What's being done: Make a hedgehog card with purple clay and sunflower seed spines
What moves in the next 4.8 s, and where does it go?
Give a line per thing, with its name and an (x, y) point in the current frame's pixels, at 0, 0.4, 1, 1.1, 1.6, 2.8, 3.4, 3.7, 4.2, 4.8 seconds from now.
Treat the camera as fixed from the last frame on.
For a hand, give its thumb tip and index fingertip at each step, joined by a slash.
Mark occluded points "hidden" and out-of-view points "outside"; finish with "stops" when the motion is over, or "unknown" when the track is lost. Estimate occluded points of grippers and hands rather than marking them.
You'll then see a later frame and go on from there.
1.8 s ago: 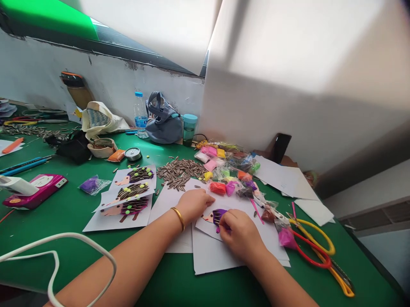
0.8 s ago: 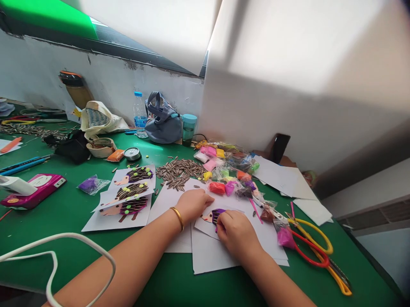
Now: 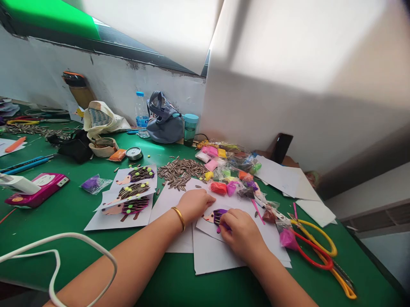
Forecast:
right hand: (224, 224)/(222, 226) (224, 224)/(223, 226) (236, 212)/(233, 216) (235, 212)/(232, 217) (223, 226)/(223, 226) (228, 207)/(223, 207) (231, 214)/(226, 216) (230, 215)/(225, 217) (229, 216)/(226, 220) (229, 216)/(225, 220)

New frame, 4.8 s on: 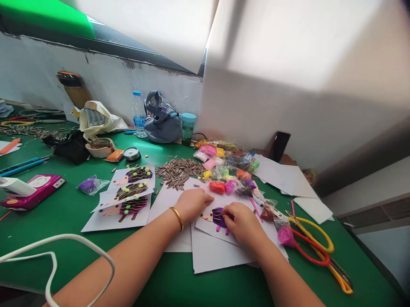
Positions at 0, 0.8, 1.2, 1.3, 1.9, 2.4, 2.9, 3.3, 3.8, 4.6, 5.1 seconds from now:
handful of sunflower seeds: hidden hidden (203, 197) (203, 199) (208, 205) hidden hidden hidden hidden hidden (202, 195)
striped sunflower seed: hidden hidden hidden hidden (220, 197) (222, 200) (224, 208) (223, 208) (222, 209) (221, 210) hidden
left hand: (214, 202)/(212, 205) (213, 201)/(213, 202) (210, 189)/(219, 190) (212, 193)/(220, 190) (219, 199)/(225, 193) (223, 199)/(217, 202) (216, 191)/(212, 194) (216, 193)/(213, 196) (216, 193)/(214, 196) (216, 190)/(212, 194) (212, 188)/(214, 184)
right hand: (227, 215)/(224, 219) (241, 207)/(235, 207) (231, 197)/(225, 197) (227, 195)/(221, 195) (225, 199)/(221, 199) (225, 200)/(224, 201) (229, 208)/(224, 210) (226, 207)/(222, 209) (225, 208)/(221, 210) (231, 200)/(226, 203) (231, 196)/(225, 195)

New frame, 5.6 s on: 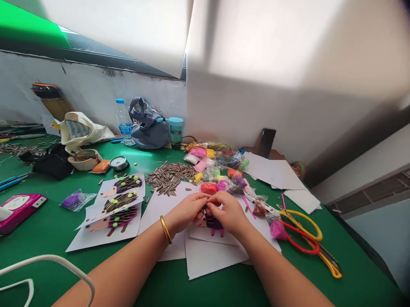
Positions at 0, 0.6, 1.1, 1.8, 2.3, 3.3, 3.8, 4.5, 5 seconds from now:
striped sunflower seed: hidden (210, 198) (211, 198) (214, 196) (213, 200) (212, 208) stops
left hand: (212, 199)/(214, 202) (213, 197)/(207, 204) (212, 196)/(208, 205) (214, 199)/(212, 201) (213, 201)/(213, 203) (201, 211)/(211, 208) (200, 213)/(211, 210) (200, 215)/(212, 213) (200, 215)/(211, 214)
right hand: (210, 203)/(208, 207) (214, 200)/(211, 201) (216, 201)/(213, 201) (218, 196)/(215, 192) (215, 200)/(215, 200) (216, 206)/(213, 210) stops

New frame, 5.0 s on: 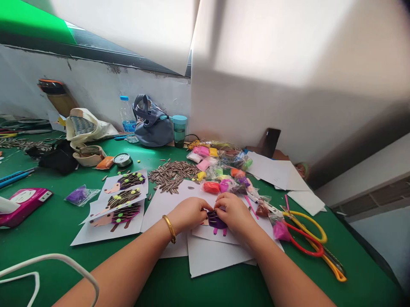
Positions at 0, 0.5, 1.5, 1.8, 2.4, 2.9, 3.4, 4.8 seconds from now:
left hand: (203, 213)/(213, 213) (203, 212)/(212, 211) (208, 210)/(211, 213) (212, 198)/(212, 205) (207, 207)/(213, 205) (205, 209)/(214, 209) (205, 209)/(213, 208) (205, 201)/(201, 204)
right hand: (219, 208)/(214, 211) (219, 208)/(214, 211) (221, 205)/(215, 207) (220, 203)/(214, 204) (221, 199)/(216, 199) (221, 199)/(216, 200) (222, 200)/(217, 201) (225, 201)/(217, 200)

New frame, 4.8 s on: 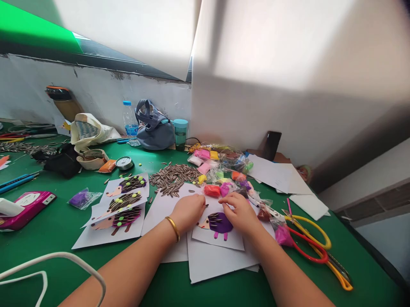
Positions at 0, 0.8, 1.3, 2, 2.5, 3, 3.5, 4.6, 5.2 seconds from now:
striped sunflower seed: hidden hidden hidden (215, 198) (219, 203) (219, 207) (219, 205) (215, 206) (215, 207)
left hand: (206, 205)/(202, 208) (183, 183)/(186, 185) (167, 188)/(169, 188) (215, 197)/(213, 196) (221, 205)/(218, 203) (215, 209)/(218, 208) (217, 206)/(217, 206) (215, 214)/(211, 216) (215, 216)/(210, 217)
right hand: (226, 205)/(218, 204) (230, 201)/(223, 201) (229, 202)/(221, 202) (221, 207)/(216, 197) (223, 206)/(219, 204) (220, 210)/(216, 213) (223, 207)/(218, 209) (222, 212)/(215, 209) (220, 211)/(216, 212)

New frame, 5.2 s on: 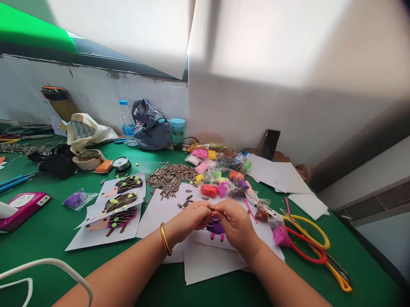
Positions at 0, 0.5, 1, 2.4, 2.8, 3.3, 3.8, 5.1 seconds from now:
striped sunflower seed: (211, 207) (211, 204) (210, 205) (211, 197) (219, 197) (222, 196) (219, 209) (216, 213)
left hand: (211, 216)/(206, 217) (212, 214)/(207, 216) (209, 209)/(211, 216) (211, 199)/(208, 211) (206, 199)/(203, 207) (198, 198)/(199, 200) (200, 208)/(206, 204) (200, 214)/(209, 215)
right hand: (216, 211)/(212, 213) (216, 207)/(213, 209) (215, 209)/(210, 207) (213, 199)/(208, 202) (219, 197)/(218, 197) (225, 197)/(222, 194) (223, 209)/(219, 206) (220, 212)/(214, 211)

